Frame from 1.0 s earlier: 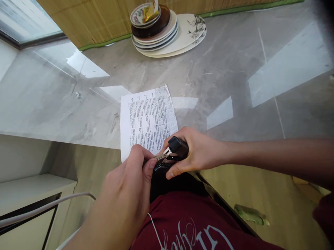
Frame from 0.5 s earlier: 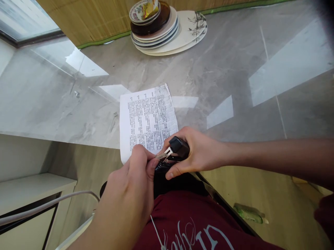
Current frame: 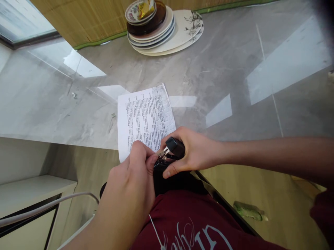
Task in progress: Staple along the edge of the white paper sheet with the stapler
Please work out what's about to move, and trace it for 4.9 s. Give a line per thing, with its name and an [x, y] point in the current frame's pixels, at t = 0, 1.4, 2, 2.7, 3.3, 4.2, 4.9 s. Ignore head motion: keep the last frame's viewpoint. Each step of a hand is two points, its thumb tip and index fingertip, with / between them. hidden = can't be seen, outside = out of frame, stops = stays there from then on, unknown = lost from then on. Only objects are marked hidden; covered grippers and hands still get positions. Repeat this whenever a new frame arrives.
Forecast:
bunch of keys: [159, 156] [161, 154] [162, 156] [162, 157] stops
left hand: [150, 156]/[150, 163] [153, 156]/[153, 166] [161, 161]/[160, 160] [164, 160]/[162, 160] [169, 171]/[163, 165] [161, 174]/[160, 169] [165, 168]/[160, 167]
right hand: [165, 183]/[166, 163] [164, 182]/[167, 163] [164, 181]/[167, 164] [164, 180]/[169, 164] [166, 181]/[167, 164] [164, 190]/[164, 164] [171, 199]/[159, 164]

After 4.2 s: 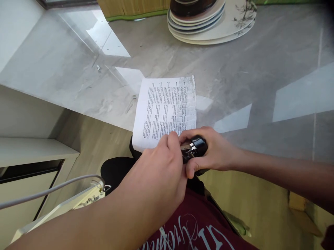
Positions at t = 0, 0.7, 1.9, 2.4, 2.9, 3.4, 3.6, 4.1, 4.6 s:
black stapler: [196, 149] [194, 150] [194, 150] [194, 149] [201, 165] [187, 220] [181, 233] [183, 220] [183, 217]
bunch of keys: [185, 149] [184, 149] [183, 149] [181, 149] [183, 165] [173, 224] [162, 238] [138, 222] [156, 194]
left hand: [177, 163]/[178, 158] [183, 159]/[179, 156] [183, 157]/[182, 152] [184, 155]/[181, 153] [188, 176]/[183, 167] [169, 237]/[179, 220] outside/[170, 237] [135, 231]/[143, 207] [145, 214]/[157, 193]
right hand: [181, 177]/[181, 154] [187, 188]/[176, 153] [188, 168]/[176, 153] [186, 170]/[174, 150] [195, 194]/[177, 170] outside/[165, 220] outside/[159, 238] outside/[156, 221] outside/[160, 222]

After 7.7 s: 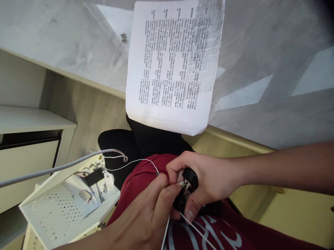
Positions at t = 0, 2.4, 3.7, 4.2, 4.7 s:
black stapler: [187, 186] [157, 200] [162, 196] [158, 208] [158, 205]
right hand: [193, 243]/[177, 193] outside/[141, 195] outside/[144, 190] outside/[141, 199] outside/[140, 197]

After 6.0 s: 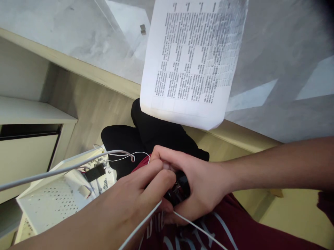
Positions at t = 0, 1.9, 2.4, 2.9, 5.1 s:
black stapler: [180, 188] [179, 186] [185, 153] [184, 115] hidden
bunch of keys: hidden [128, 173] [47, 109] outside [105, 6]
left hand: [157, 204]/[170, 198] [121, 179]/[123, 157] unknown
right hand: outside/[160, 179] [174, 215]/[169, 173] [184, 168]/[189, 129] [183, 133]/[183, 89] unknown

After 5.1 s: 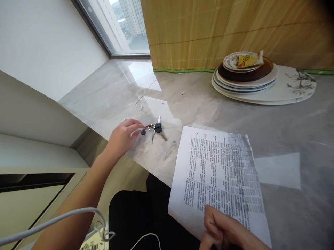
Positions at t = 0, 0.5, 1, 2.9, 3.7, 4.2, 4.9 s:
bunch of keys: [156, 129] [154, 127] outside hidden hidden hidden [133, 131]
left hand: [140, 130]/[145, 130] [153, 131]/[154, 134] [180, 225]/[190, 227] outside outside [208, 239]/outside [139, 119]/[138, 120]

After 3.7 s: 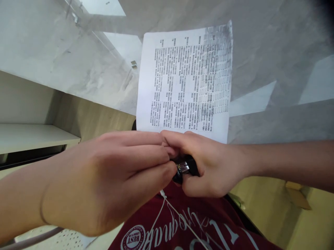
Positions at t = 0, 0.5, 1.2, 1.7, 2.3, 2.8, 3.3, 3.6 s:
black stapler: [185, 169] [183, 169] [178, 164] [178, 162] [177, 160] [177, 158] [182, 165] [184, 168]
small strip of staples: [76, 19] [76, 19] [73, 19] [71, 19] [67, 16] [88, 38] stops
left hand: [160, 174]/[174, 198] [149, 132]/[155, 143] [64, 33]/[70, 41] [72, 16]/[70, 21] [66, 9]/[65, 14] [63, 3]/[59, 1] [148, 150]/[179, 149] [166, 165]/[186, 176]
right hand: [184, 184]/[167, 165] [189, 185]/[177, 162] [176, 194]/[175, 156] [166, 177]/[169, 151] [166, 186]/[174, 150] [171, 189]/[173, 151] [185, 185]/[176, 152] [183, 187]/[168, 167]

